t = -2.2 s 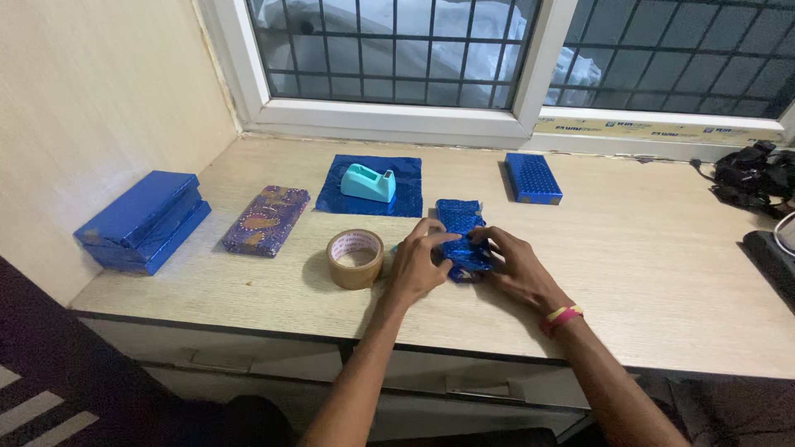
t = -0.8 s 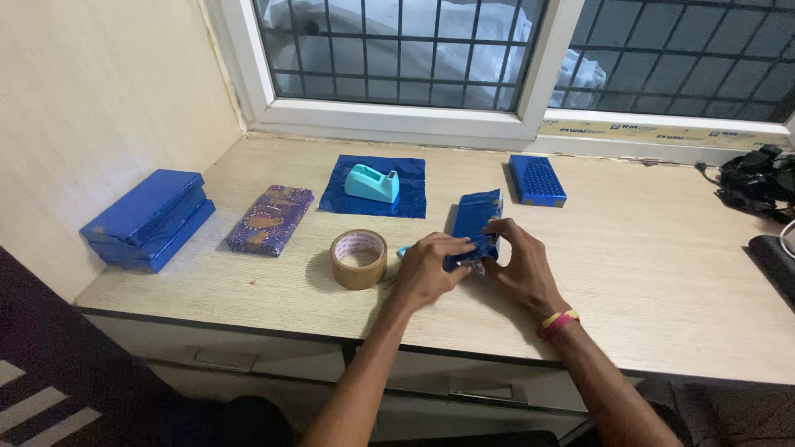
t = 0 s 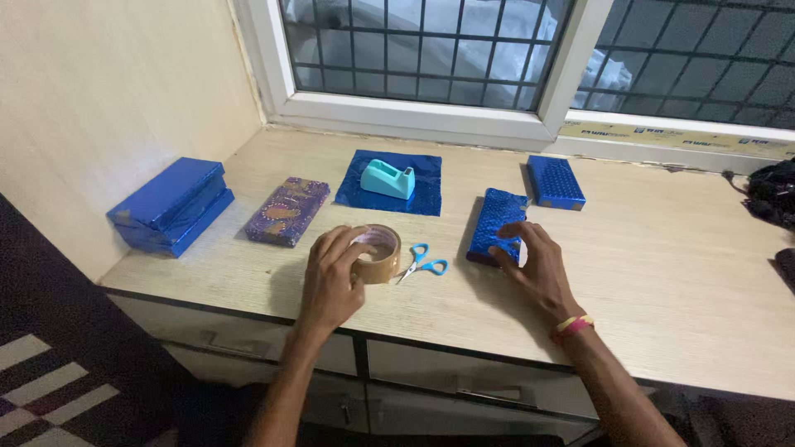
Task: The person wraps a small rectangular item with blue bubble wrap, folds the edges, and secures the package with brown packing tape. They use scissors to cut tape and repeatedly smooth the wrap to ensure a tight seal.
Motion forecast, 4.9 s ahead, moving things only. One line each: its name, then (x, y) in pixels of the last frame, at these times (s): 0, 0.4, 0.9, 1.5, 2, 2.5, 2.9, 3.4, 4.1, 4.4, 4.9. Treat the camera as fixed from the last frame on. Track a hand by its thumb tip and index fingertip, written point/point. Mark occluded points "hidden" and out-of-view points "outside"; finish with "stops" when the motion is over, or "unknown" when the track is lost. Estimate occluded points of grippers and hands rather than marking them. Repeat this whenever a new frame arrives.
shiny blue foil-wrapped package: (497, 227) (483, 236) stops
roll of brown packing tape: (375, 253) (383, 244) (390, 233) (379, 235) (381, 255) (377, 249) (379, 250) (376, 251) (377, 253) stops
small blue-handled scissors: (420, 263) (420, 263) (420, 263) (420, 263) (420, 263) (420, 263) (420, 263) (441, 262) (425, 234) (418, 231) (424, 230)
left hand: (353, 271)/(367, 248) (391, 271)/(385, 254) (396, 261)/(380, 248) (392, 249)/(375, 231) (376, 263)/(365, 212) (381, 246)/(383, 223) (378, 246)/(377, 213) (377, 255)/(375, 218) (379, 257)/(377, 216) (383, 257)/(379, 217) (386, 257)/(380, 217)
right hand: (490, 251)/(498, 233) (459, 259)/(458, 240) (417, 244)/(415, 233) (408, 255)/(408, 245) (395, 223)/(395, 216) (387, 205)/(390, 199) (421, 238)/(405, 223) (451, 264)/(432, 255) (435, 247)/(424, 230) (434, 240)/(422, 230) (436, 243)/(438, 231)

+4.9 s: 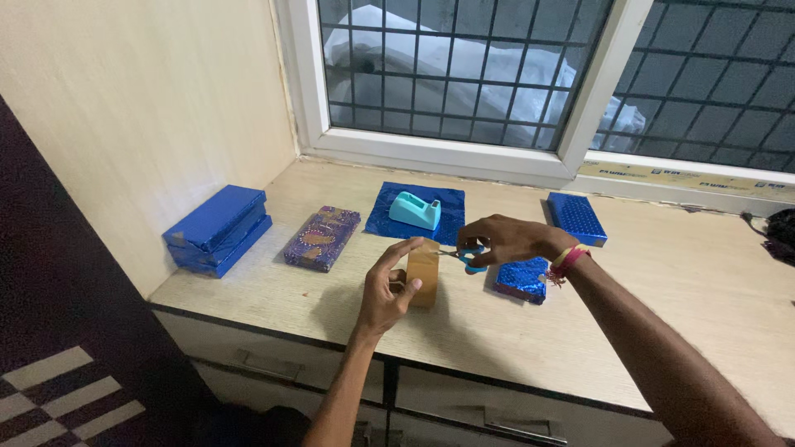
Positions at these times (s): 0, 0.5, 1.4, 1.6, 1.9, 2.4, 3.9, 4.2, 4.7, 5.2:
roll of brown packing tape: (421, 278) (420, 278) (418, 280) (418, 279) (416, 279) (413, 274) (406, 264) (412, 267) stops
small blue-handled scissors: (462, 256) (465, 254) (454, 253) (448, 254) (445, 255) (474, 259) (471, 287) (471, 286) (469, 286) (463, 278)
cut piece of brown tape: hidden hidden hidden hidden (422, 243) (401, 223) hidden hidden hidden hidden
left hand: (423, 281)/(419, 242) (421, 282)/(416, 241) (422, 282)/(417, 242) (422, 282)/(417, 240) (422, 280)/(414, 238) (408, 273)/(399, 229) (416, 274)/(413, 247) (414, 279)/(412, 235) (416, 267)/(411, 257) (410, 266)/(419, 268)
right hand: (470, 270)/(471, 259) (474, 267)/(469, 259) (466, 263)/(453, 256) (457, 265)/(449, 256) (452, 259)/(442, 253) (473, 273)/(471, 256) (475, 303)/(473, 281) (473, 303)/(473, 281) (474, 301)/(471, 280) (469, 296)/(461, 271)

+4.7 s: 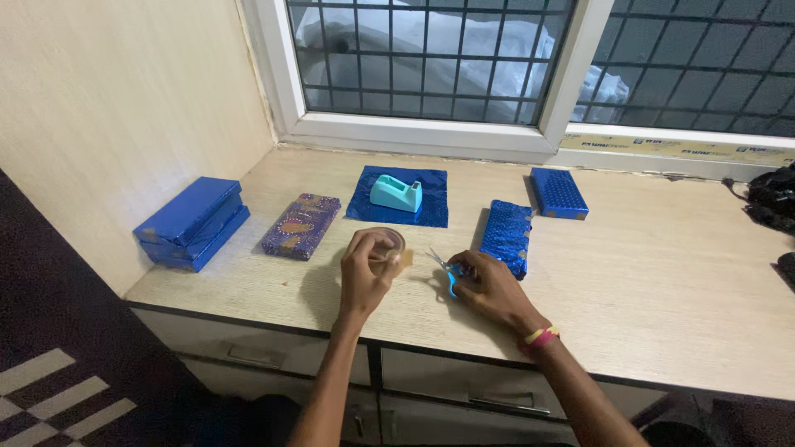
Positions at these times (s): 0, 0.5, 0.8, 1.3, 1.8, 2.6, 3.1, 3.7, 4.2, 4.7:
small blue-handled scissors: (448, 271) (441, 263) (424, 258) (421, 255) (425, 245) (434, 262) (464, 289) (467, 279) stops
left hand: (397, 254)/(392, 245) (389, 254)/(399, 255) (383, 251)/(399, 256) (380, 250)/(399, 255) (383, 252)/(382, 237) (387, 252)/(390, 251) (386, 266)/(389, 247) (404, 272)/(405, 247) (492, 286)/(498, 252) (489, 286)/(498, 256)
right hand: (457, 285)/(454, 264) (451, 281)/(443, 256) (440, 274)/(431, 257) (432, 259)/(419, 250) (437, 258)/(426, 233) (447, 283)/(440, 252) (483, 296)/(482, 284) (483, 262)/(483, 246) (505, 263)/(506, 245) (503, 257)/(506, 250)

